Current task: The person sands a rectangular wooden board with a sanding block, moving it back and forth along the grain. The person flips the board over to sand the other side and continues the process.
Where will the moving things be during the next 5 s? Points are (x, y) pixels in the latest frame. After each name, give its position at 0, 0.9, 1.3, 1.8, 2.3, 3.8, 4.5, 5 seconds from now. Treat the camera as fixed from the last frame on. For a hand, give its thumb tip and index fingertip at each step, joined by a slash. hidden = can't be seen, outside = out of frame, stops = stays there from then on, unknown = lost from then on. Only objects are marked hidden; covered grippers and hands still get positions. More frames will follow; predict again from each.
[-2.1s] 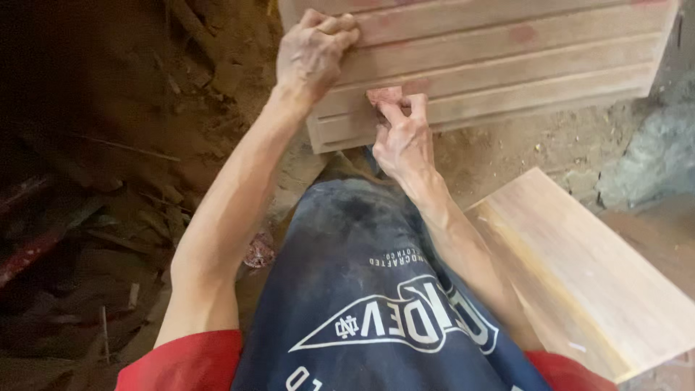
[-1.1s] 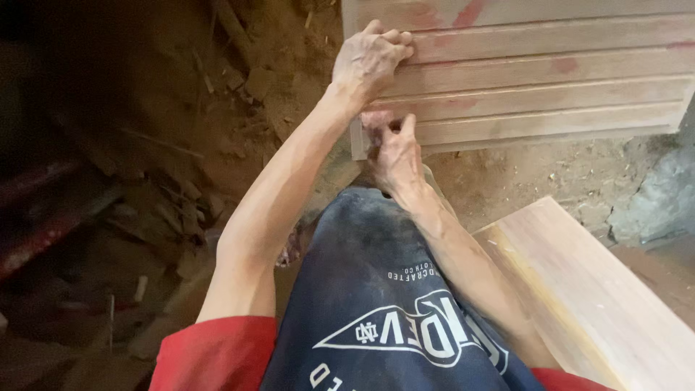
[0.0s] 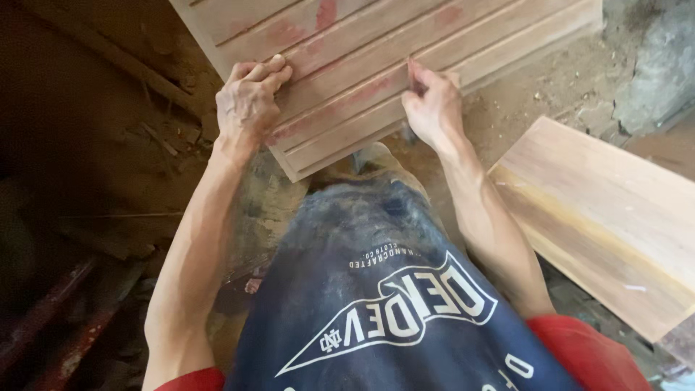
grooved wooden panel: (364, 49) (360, 52) (366, 39) (381, 33) (363, 29) outside (371, 9) outside
putty knife with dark handle: (414, 89) (362, 117) (416, 86) (460, 73) (466, 72) (529, 41) (534, 51) (507, 72)
left hand: (267, 90)/(288, 70) (280, 90)/(280, 66) (310, 100)/(293, 64) (324, 110)/(304, 74) (309, 117)/(289, 82) (409, 72)/(389, 40) (379, 104)/(360, 72) (356, 123)/(338, 95)
right hand: (413, 95)/(408, 65) (365, 145)/(343, 112) (421, 114)/(401, 84) (461, 100)/(436, 73) (469, 103)/(447, 74) (521, 67)/(520, 41) (533, 72)/(517, 48) (503, 94)/(491, 68)

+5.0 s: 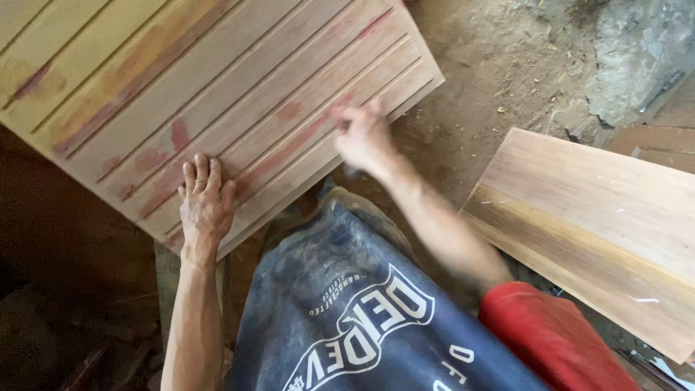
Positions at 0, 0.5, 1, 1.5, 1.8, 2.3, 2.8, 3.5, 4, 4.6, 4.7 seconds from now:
grooved wooden panel: (206, 76) (199, 72) (202, 75) (207, 67) (205, 69) (206, 63) (184, 68) (137, 72) (144, 93) (157, 84) (159, 80)
putty knife with dark handle: (345, 119) (421, 72) (422, 73) (444, 53) (453, 70) (333, 73) (135, 132) (107, 143) (117, 211) (128, 205) (127, 210)
left hand: (232, 183)/(214, 161) (231, 184)/(213, 162) (230, 186)/(216, 167) (232, 184)/(219, 164) (235, 177)/(222, 155) (223, 166)/(208, 144) (145, 205)/(141, 203) (140, 206)/(133, 200) (162, 231)/(156, 225) (175, 233)/(172, 231) (176, 233)/(174, 230)
right hand: (346, 139)/(332, 118) (422, 90)/(400, 70) (427, 94)/(409, 74) (449, 71)/(430, 55) (454, 67)/(442, 55) (337, 90)/(322, 75) (156, 146)/(129, 141) (136, 158)/(110, 141) (132, 222)/(114, 211) (138, 222)/(128, 204) (137, 223)/(126, 205)

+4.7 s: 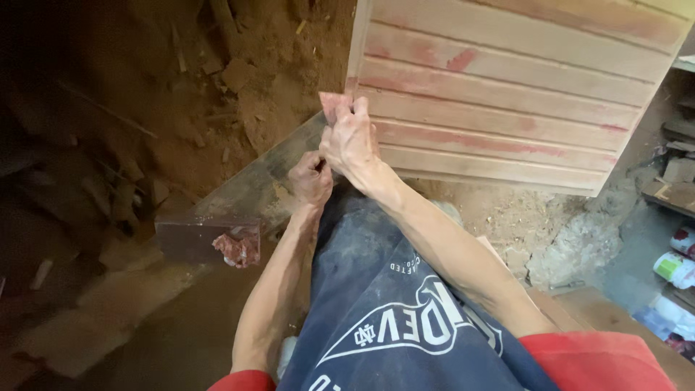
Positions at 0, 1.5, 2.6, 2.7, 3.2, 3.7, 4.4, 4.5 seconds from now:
grooved wooden panel: (516, 71) (508, 155) (522, 142) (526, 136) (541, 113) (540, 105) (533, 98) (529, 101)
putty knife with dark handle: (338, 111) (478, 200) (484, 217) (470, 216) (402, 122) (387, 100) (387, 91) (382, 103)
left hand: (325, 159)/(326, 155) (395, 185)/(417, 171) (402, 182)/(419, 162) (405, 180)/(422, 162) (378, 172)/(381, 153) (376, 181)/(378, 162) (377, 175)/(376, 159) (375, 176)/(374, 157)
right hand: (332, 129)/(341, 106) (466, 202)/(490, 197) (482, 227)/(487, 216) (469, 227)/(467, 217) (400, 144)/(403, 116) (378, 134)/(393, 100) (370, 123)/(391, 93) (374, 132)/(377, 132)

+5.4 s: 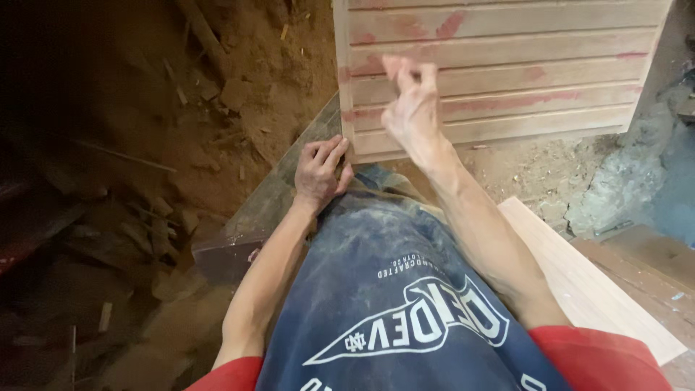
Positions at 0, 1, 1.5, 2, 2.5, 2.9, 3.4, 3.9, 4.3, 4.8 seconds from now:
grooved wooden panel: (494, 60) (492, 55) (507, 45) (480, 50) (452, 43) outside outside outside outside (510, 18)
putty knife with dark handle: (397, 76) (382, 68) (363, 53) (383, 99) (491, 161) (459, 161) (627, 128) (675, 86) outside outside
left hand: (345, 165)/(345, 141) (345, 157)/(343, 133) (346, 154)/(345, 131) (348, 153)/(346, 134) (330, 73)/(319, 73) (354, 47)/(347, 38) (375, 121)/(364, 141) (489, 152)/(473, 163) (490, 91)/(467, 88) (493, 71)/(430, 56)
right hand: (401, 104)/(391, 71) (381, 92)/(372, 64) (368, 65)/(368, 35) (380, 114)/(382, 83) (489, 164)/(497, 148) (456, 170)/(452, 149) (636, 121)/(634, 105) (690, 75)/(683, 56) outside (681, 21)/outside

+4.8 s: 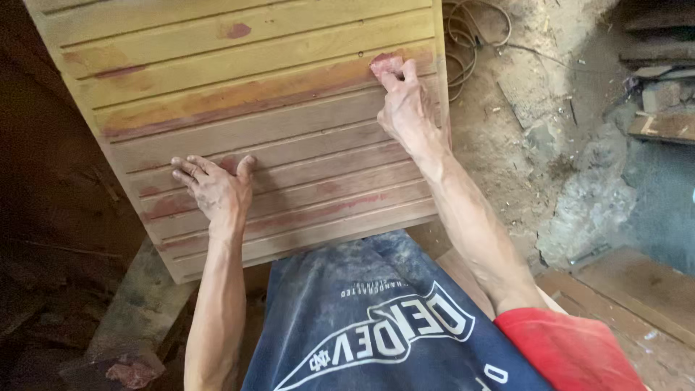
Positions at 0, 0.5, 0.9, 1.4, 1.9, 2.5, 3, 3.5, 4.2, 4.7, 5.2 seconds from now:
grooved wooden panel: (255, 114) (260, 117) (259, 115) (255, 115) (271, 109) (251, 98) (237, 108) (234, 105) (234, 102) (243, 100) (169, 115)
putty knife with dark handle: (389, 74) (401, 77) (426, 81) (426, 87) (288, 99) (171, 117) (200, 109) (205, 111) (113, 104) (174, 125) (349, 183)
left hand: (251, 158)/(188, 157) (252, 162)/(190, 160) (255, 163)/(192, 160) (255, 162)/(193, 161) (248, 159)/(186, 158) (238, 159)/(179, 154) (234, 157)/(176, 147) (234, 156)/(177, 145) (231, 155)/(180, 148) (223, 154)/(178, 142) (227, 248)/(220, 253)
right hand: (392, 93)/(379, 70) (408, 97)/(387, 73) (430, 100)/(415, 74) (435, 84)/(430, 57) (285, 86)/(289, 95) (208, 144)/(163, 129) (229, 128)/(193, 121) (238, 137)/(193, 121) (146, 117)/(114, 116) (189, 136)/(184, 134) (341, 186)/(345, 165)

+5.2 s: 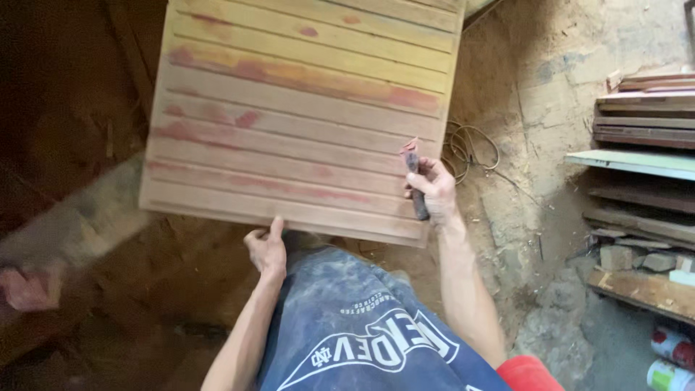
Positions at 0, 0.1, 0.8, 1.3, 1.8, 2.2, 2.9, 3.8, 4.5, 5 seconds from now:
grooved wooden panel: (304, 92) (299, 94) (303, 104) (289, 116) (273, 101) outside outside outside (337, 31) (312, 27)
putty knife with dark handle: (415, 176) (413, 192) (411, 232) (410, 139) (388, 84) outside outside (547, 88) (488, 116) (526, 71)
left hand: (281, 221)/(267, 230) (298, 216)/(293, 222) (340, 204)/(331, 201) (291, 221)/(281, 217) (247, 209)/(239, 203) outside unknown
right hand: (410, 175)/(414, 164) (410, 189)/(413, 177) (408, 229)/(410, 217) (403, 157)/(414, 133) (379, 108)/(406, 67) outside outside (513, 68)/(518, 60) (460, 101)/(458, 92) (484, 59)/(484, 69)

